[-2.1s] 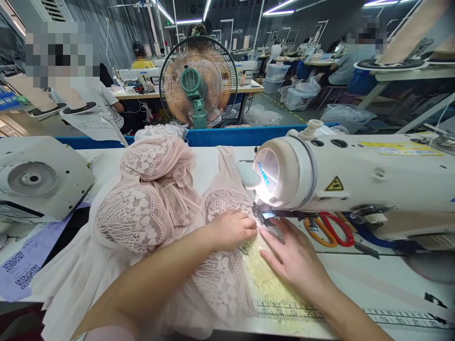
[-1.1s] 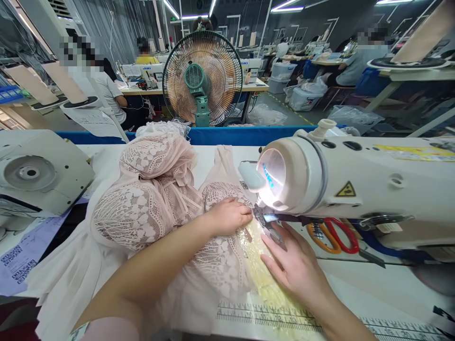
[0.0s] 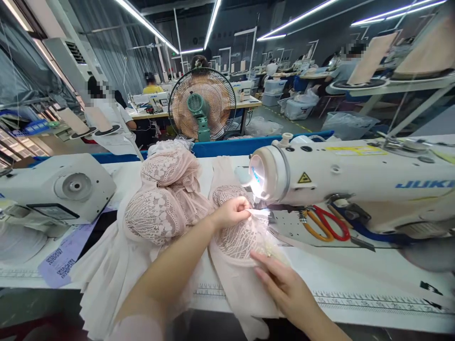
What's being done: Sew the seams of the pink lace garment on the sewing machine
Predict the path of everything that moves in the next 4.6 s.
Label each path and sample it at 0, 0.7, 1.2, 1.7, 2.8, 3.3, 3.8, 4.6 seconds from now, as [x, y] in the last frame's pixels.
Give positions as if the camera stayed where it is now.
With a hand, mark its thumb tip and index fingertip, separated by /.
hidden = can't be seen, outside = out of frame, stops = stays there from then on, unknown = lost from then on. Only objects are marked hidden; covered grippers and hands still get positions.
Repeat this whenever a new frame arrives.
pink lace bra garment: [235, 230] [242, 242] [238, 240] [240, 241] [244, 243] [246, 243] [245, 238] [244, 225]
left hand: [248, 214]/[244, 213] [242, 228]/[251, 217] [244, 227]/[238, 223] [239, 223]/[250, 223] [250, 230]/[251, 217] [251, 227]/[251, 217] [245, 218]/[247, 211] [247, 254]/[243, 213]
right hand: [261, 267]/[252, 254] [273, 259]/[261, 249] [272, 261]/[258, 252] [274, 259]/[259, 248] [275, 249]/[260, 235] [275, 246]/[260, 231] unknown

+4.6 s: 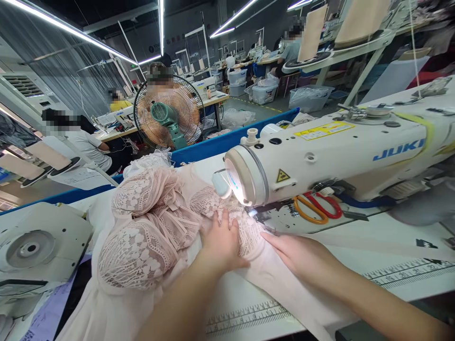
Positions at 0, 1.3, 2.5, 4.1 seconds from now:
pink lace bra garment: [240, 233] [243, 230] [232, 210] [227, 203]
left hand: [250, 268]/[236, 219] [238, 232]/[232, 208] [246, 251]/[255, 239] [251, 242]/[250, 234]
right hand: [277, 246]/[261, 238] [287, 259]/[269, 250] [283, 252]/[266, 245] [279, 245]/[258, 223]

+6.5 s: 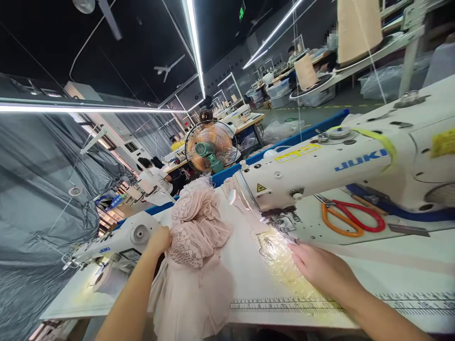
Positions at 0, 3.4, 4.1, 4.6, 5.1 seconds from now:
pink lace bra garment: [189, 241] [296, 315] [288, 328] [300, 323] [296, 319]
right hand: [299, 252]/[289, 251] outside [341, 329]/outside [304, 292]/[327, 302] [305, 298]/[325, 306]

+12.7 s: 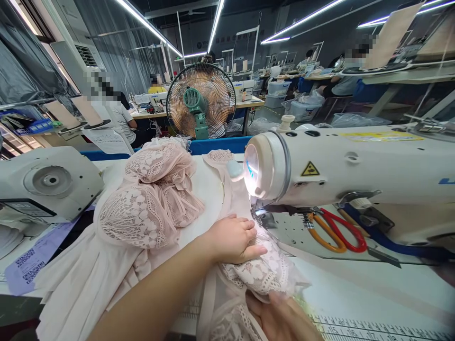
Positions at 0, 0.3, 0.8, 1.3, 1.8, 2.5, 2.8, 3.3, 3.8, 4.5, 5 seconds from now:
pink lace bra garment: [245, 270] [243, 268] [240, 264] [235, 259] [231, 254] [227, 260] [227, 259] [226, 253] [228, 243] [229, 238] [227, 234]
left hand: [265, 253]/[255, 236] [261, 250]/[254, 231] [257, 243]/[253, 223] [254, 234]/[250, 218] [251, 243]/[244, 231] [260, 273]/[252, 252] [266, 284]/[263, 253] [257, 268]/[259, 253] [250, 244]/[254, 238] [242, 226]/[252, 226] [238, 217]/[247, 217]

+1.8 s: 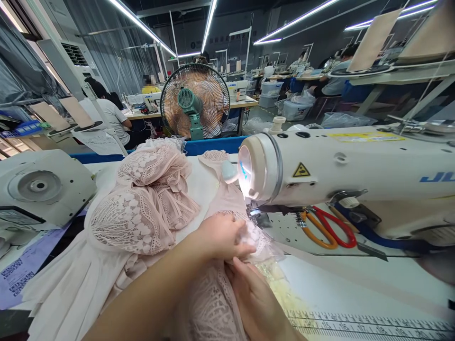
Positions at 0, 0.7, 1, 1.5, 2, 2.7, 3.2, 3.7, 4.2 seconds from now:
pink lace bra garment: [227, 256] [223, 261] [224, 260] [223, 255] [224, 245] [225, 239] [224, 235] [221, 233] [226, 237]
left hand: [247, 244]/[240, 232] [256, 274]/[249, 253] [262, 285]/[258, 253] [253, 269]/[255, 253] [246, 245]/[250, 238] [238, 227]/[248, 227] [234, 218]/[243, 217] [240, 246]/[240, 246] [228, 218]/[229, 215]
right hand: [235, 257]/[224, 258] [290, 278]/[268, 265] [290, 285]/[269, 273] [284, 271]/[261, 257] [274, 246]/[257, 235] [278, 244]/[264, 237] [280, 242]/[266, 238] [286, 246]/[273, 237] [253, 266]/[251, 274]

